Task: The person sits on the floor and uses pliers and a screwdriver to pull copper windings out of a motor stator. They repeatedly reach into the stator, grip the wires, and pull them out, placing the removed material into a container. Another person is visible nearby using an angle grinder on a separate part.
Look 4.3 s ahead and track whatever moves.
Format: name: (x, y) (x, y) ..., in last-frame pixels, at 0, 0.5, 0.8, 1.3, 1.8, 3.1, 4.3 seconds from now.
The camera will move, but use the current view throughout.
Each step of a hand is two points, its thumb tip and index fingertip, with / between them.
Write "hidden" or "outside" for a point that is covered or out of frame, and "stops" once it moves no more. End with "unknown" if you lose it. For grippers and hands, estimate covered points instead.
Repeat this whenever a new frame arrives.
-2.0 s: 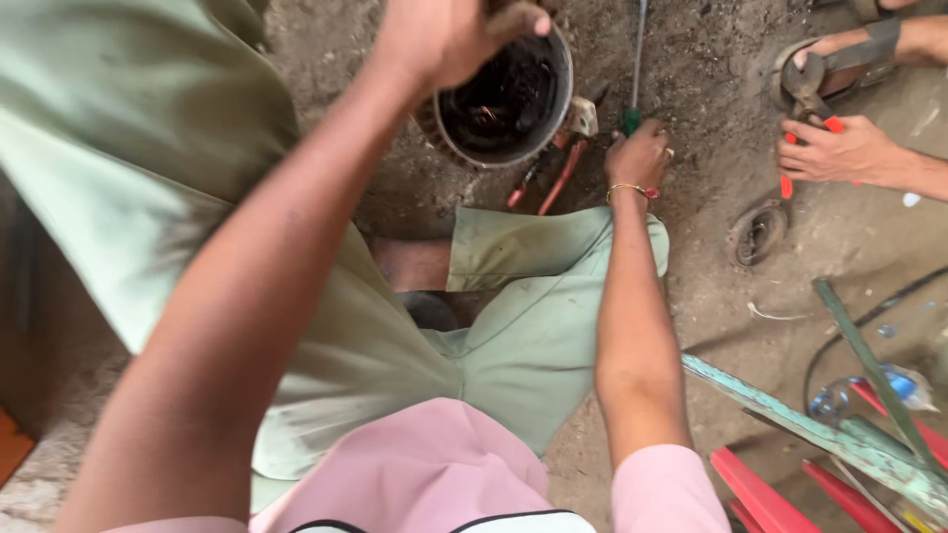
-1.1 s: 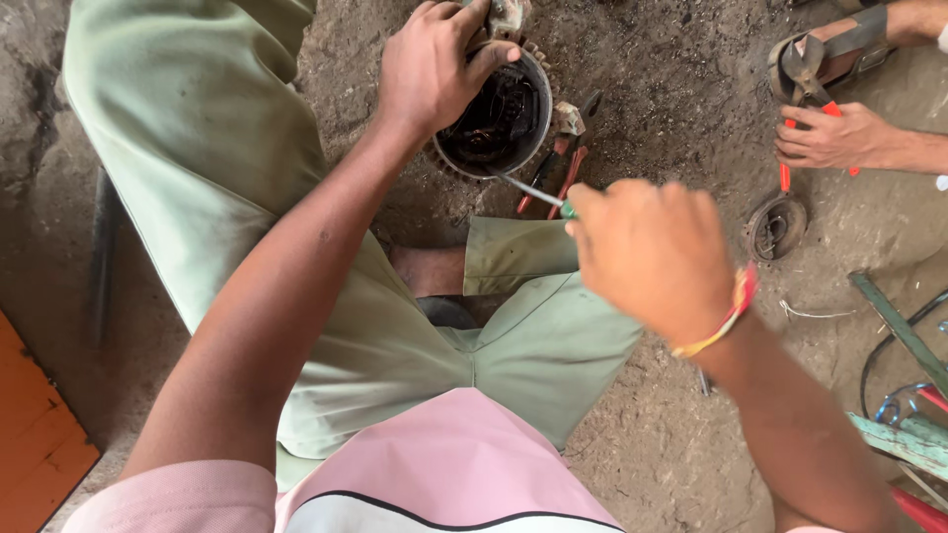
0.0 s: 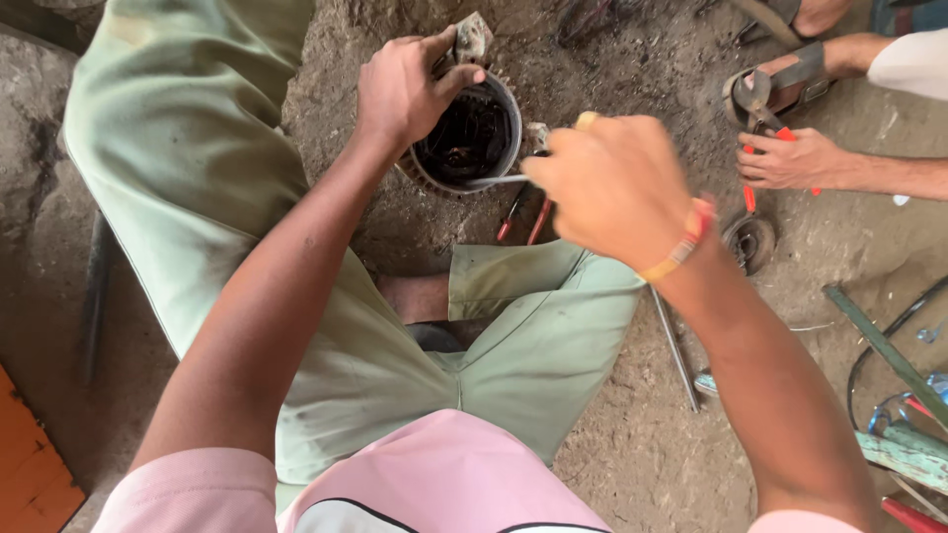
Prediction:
ribbed cylindrical motor stator: (464, 133) (464, 121) (463, 122) (462, 120) (463, 113) (455, 103) (473, 127)
green-handled screwdriver: (520, 178) (500, 180) (506, 194) (499, 213) (502, 202) hidden (582, 32)
left hand: (478, 79)/(446, 34) (482, 63)/(452, 21) (483, 63)/(451, 23) (485, 65)/(449, 27) (487, 56)/(454, 27) (477, 37)/outside (492, 70)/(468, 20)
right hand: (565, 200)/(553, 187) (521, 209)/(525, 191) (525, 217)/(523, 180) (504, 237)/(517, 220) (510, 221)/(519, 207) (457, 55)/(477, 47) (539, 180)/(548, 191)

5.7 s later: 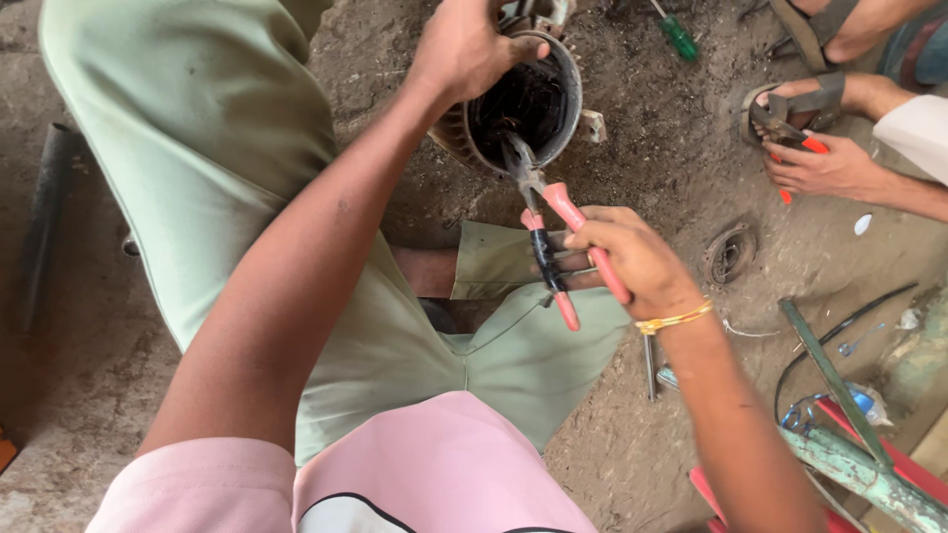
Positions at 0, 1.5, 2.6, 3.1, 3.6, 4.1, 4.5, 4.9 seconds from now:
ribbed cylindrical motor stator: (515, 101) hidden (509, 91) (486, 37) (508, 33) (462, 49) stops
pink-handled pliers with black tape: (550, 225) (521, 240) (558, 308) (629, 358) (610, 344) (592, 331) (589, 330) (591, 352)
right hand: (579, 236)/(557, 231) (516, 267)/(501, 239) (525, 338)/(528, 312) (588, 342)/(600, 313) (599, 321)/(611, 304) (559, 314)/(564, 296) (558, 319)/(562, 303) (559, 338)/(557, 322)

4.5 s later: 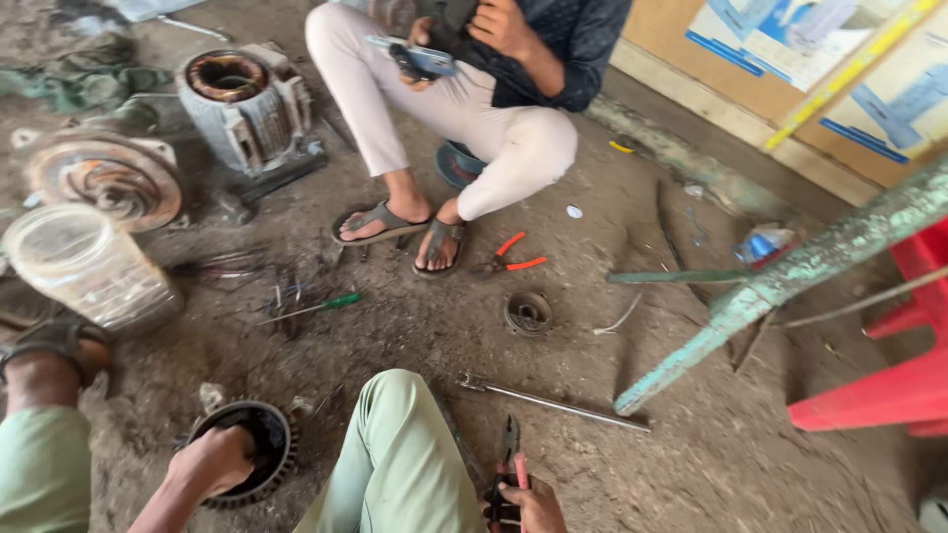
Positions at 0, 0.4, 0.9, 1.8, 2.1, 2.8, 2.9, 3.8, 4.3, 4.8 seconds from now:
ribbed cylindrical motor stator: (244, 450) (244, 449) (237, 449) (230, 458) (233, 461) (256, 464) (243, 459) (211, 429) stops
green-handled screwdriver: (317, 308) (317, 308) (317, 308) (317, 308) (317, 308) (320, 315) (311, 321) (356, 341) (387, 354) (345, 363)
pink-handled pliers with black tape: (508, 469) (519, 483) (574, 319) (449, 374) (416, 394) (333, 446) stops
left hand: (242, 461)/(246, 454) (237, 459)/(242, 445) (244, 468)/(236, 450) (242, 480)/(237, 462) (248, 481)/(242, 465) (249, 409)/(229, 416) (243, 407)/(225, 405) (225, 405)/(219, 397) stops
right hand: (504, 488)/(500, 472) (513, 500)/(507, 489) (590, 319)/(587, 294) (460, 350)/(461, 346) (458, 406)/(466, 393) (379, 313)/(363, 291) (378, 319)/(365, 301) (437, 281)/(435, 285) (463, 291)/(461, 294) (429, 302)/(431, 306)

